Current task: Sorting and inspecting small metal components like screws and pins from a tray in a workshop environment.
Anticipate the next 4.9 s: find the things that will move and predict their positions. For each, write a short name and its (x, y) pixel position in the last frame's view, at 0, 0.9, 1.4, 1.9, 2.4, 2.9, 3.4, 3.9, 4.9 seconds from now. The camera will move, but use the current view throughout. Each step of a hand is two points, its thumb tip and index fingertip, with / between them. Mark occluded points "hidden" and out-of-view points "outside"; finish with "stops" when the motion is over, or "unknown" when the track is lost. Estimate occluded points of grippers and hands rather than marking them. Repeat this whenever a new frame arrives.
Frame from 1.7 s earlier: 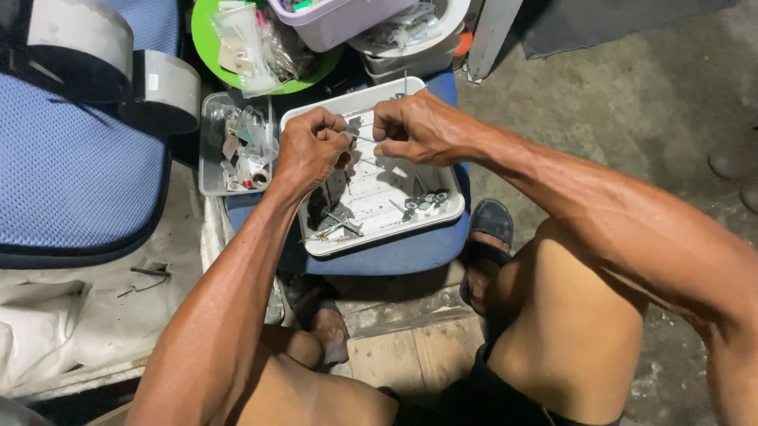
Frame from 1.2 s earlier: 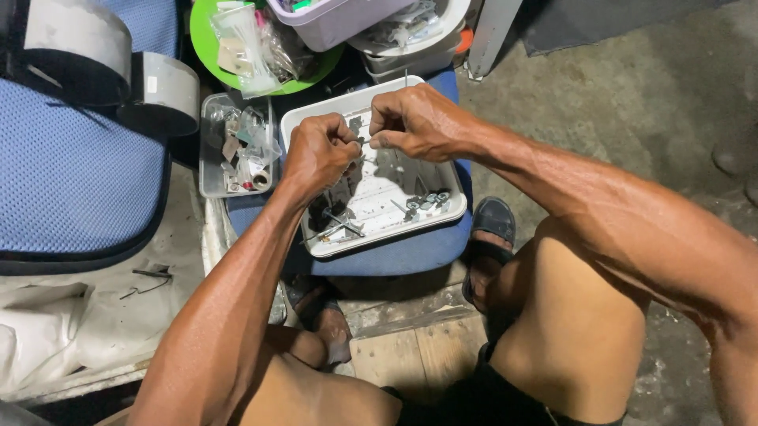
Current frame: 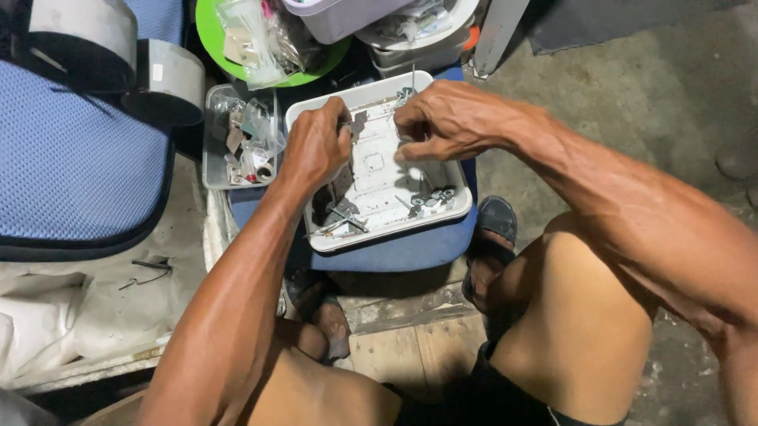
silver roofing nail: hidden hidden (382, 98) (366, 107) (364, 114) (375, 121) (418, 137) hidden hidden
left hand: (347, 133)/(349, 125) (346, 140)/(353, 143) (355, 133)/(355, 129) (358, 128)/(363, 126) (358, 122)/(354, 119) (377, 121)/(370, 115) (363, 132)/(360, 121) (361, 119)/(358, 123) (356, 119)/(350, 120)
right hand: (406, 152)/(423, 148) (406, 133)/(411, 128) (395, 103)/(396, 107) (375, 110)/(372, 112) (363, 121)/(372, 121) (366, 128)/(376, 122) (419, 130)/(415, 142) (418, 125)/(423, 122) (384, 123)/(379, 123)

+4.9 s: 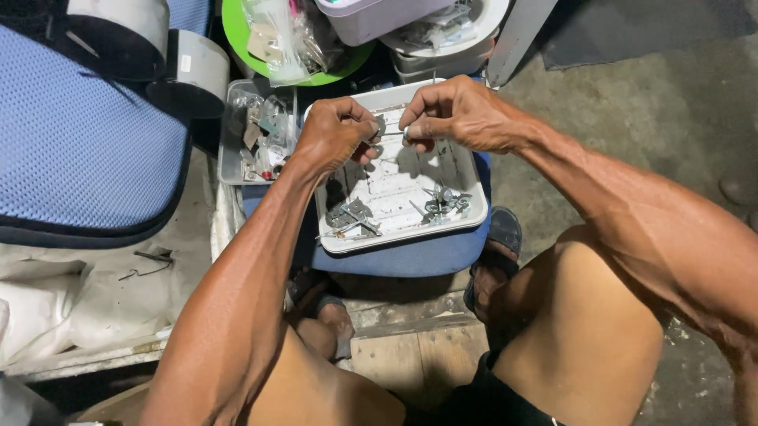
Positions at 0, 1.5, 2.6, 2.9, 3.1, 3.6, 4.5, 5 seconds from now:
silver roofing nail: (400, 133) (437, 142) hidden hidden hidden hidden hidden hidden
silver roofing nail: hidden hidden (429, 115) (417, 121) (417, 122) (420, 130) hidden hidden
left hand: (378, 126)/(373, 127) (360, 140)/(367, 128) (383, 118)/(389, 119) (401, 119)/(404, 117) (403, 121)/(406, 117) (409, 129)/(413, 129) (345, 123)/(345, 122) (350, 133)/(351, 129)
right hand: (409, 133)/(403, 132) (451, 141)/(453, 146) (440, 118)/(442, 119) (430, 128)/(433, 130) (430, 128)/(436, 133) (418, 133)/(431, 144) (442, 165)/(448, 167) (451, 137)/(440, 124)

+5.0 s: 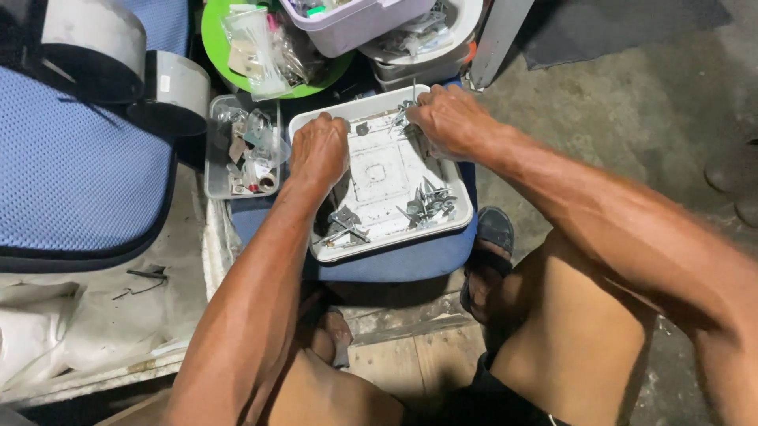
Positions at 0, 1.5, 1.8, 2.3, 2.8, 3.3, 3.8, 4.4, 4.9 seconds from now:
silver roofing nail: hidden (368, 122) (398, 140) hidden hidden hidden hidden hidden hidden
silver roofing nail: hidden hidden hidden hidden hidden (385, 124) (384, 120) (397, 123) (415, 146)
left hand: (335, 141)/(336, 137) (362, 112)/(371, 117) (383, 111)/(387, 118) (353, 129)/(357, 135) (362, 125)/(364, 127) (363, 123)/(369, 119) (372, 118)/(377, 115) (387, 125)/(393, 116) (373, 136)/(378, 134)
right hand: (435, 139)/(424, 128) (368, 118)/(371, 100) (400, 143)/(414, 134) (432, 122)/(429, 116) (411, 134)/(418, 120) (397, 128)/(401, 128) (393, 126)/(404, 129) (402, 128)/(404, 118) (417, 152)/(426, 143)

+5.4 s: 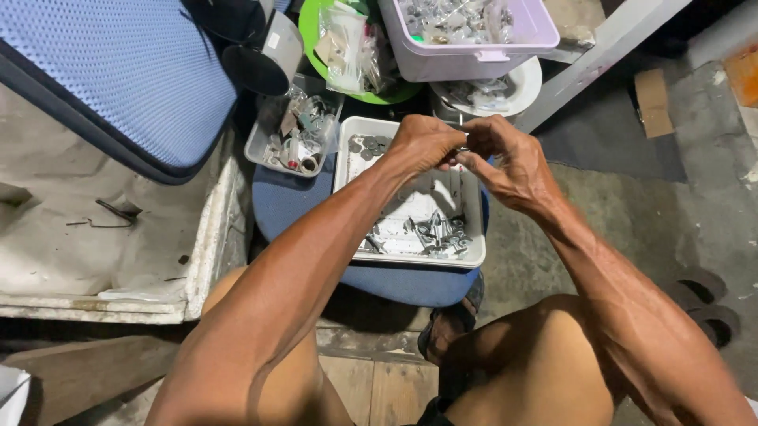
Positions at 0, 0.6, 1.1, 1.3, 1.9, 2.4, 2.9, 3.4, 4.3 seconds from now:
silver roofing nail: (462, 150) (466, 157) (461, 162) (438, 157) (428, 161) (443, 159) (457, 173) hidden hidden
left hand: (469, 141)/(460, 145) (382, 143)/(388, 146) (395, 139)/(398, 144) (407, 142)/(412, 140) (408, 147)/(414, 146) (430, 155)/(439, 154) (369, 164)/(374, 153) (379, 147)/(377, 148) (411, 154)/(412, 148)
right hand: (460, 156)/(463, 124) (471, 154)/(466, 148) (466, 162)/(459, 154) (452, 163)/(442, 156) (437, 167)/(429, 162) (447, 163)/(444, 156) (460, 176)/(461, 180) (421, 157)/(424, 153) (436, 146)/(434, 145)

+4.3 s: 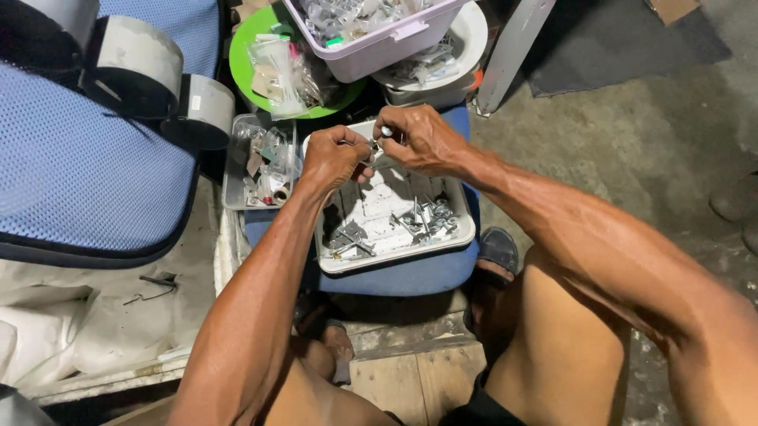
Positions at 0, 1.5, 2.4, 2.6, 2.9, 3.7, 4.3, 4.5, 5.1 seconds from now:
silver roofing nail: (385, 133) (410, 152) hidden hidden hidden hidden hidden hidden hidden
silver roofing nail: hidden hidden hidden (411, 134) (401, 151) (392, 166) (420, 166) hidden hidden
gray washer: hidden hidden hidden (356, 148) (360, 151) (380, 158) hidden hidden hidden
left hand: (365, 154)/(366, 148) (351, 129)/(357, 130) (344, 159)/(345, 163) (347, 159)/(350, 162) (351, 154)/(356, 154) (370, 158)/(374, 157) (342, 144)/(346, 144) (342, 161)/(350, 150) (347, 144)/(345, 148)
right hand: (386, 138)/(384, 138) (413, 163)/(401, 160) (423, 147)/(421, 143) (421, 135)/(424, 136) (406, 155)/(397, 152) (401, 169)/(394, 170) (412, 163)/(418, 167) (427, 136)/(422, 145) (426, 141)/(425, 141)

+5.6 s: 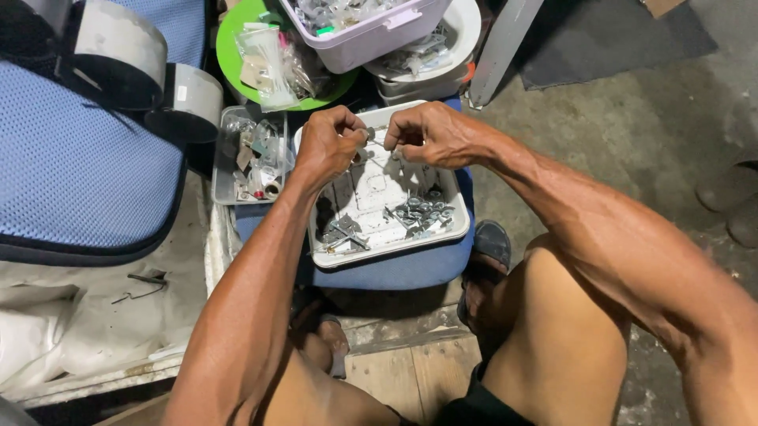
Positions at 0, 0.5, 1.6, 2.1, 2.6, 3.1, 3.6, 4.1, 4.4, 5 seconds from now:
silver roofing nail: hidden hidden (398, 132) (387, 132) (381, 135) (381, 133) (393, 149) hidden hidden hidden
left hand: (361, 136)/(366, 132) (364, 141)/(369, 138) (353, 145)/(354, 143) (365, 137)/(370, 139) (367, 140)/(372, 137) (371, 140)/(375, 134) (376, 152)/(386, 146) (330, 155)/(340, 149) (326, 141)/(335, 152) (338, 145)/(343, 146)
right hand: (405, 150)/(395, 151) (399, 145)/(392, 146) (406, 137)/(408, 130) (393, 138)/(395, 125) (382, 137)/(375, 126) (382, 142)/(375, 130) (397, 159)/(398, 150) (398, 171)/(387, 170) (424, 125)/(417, 131) (407, 122)/(407, 125)

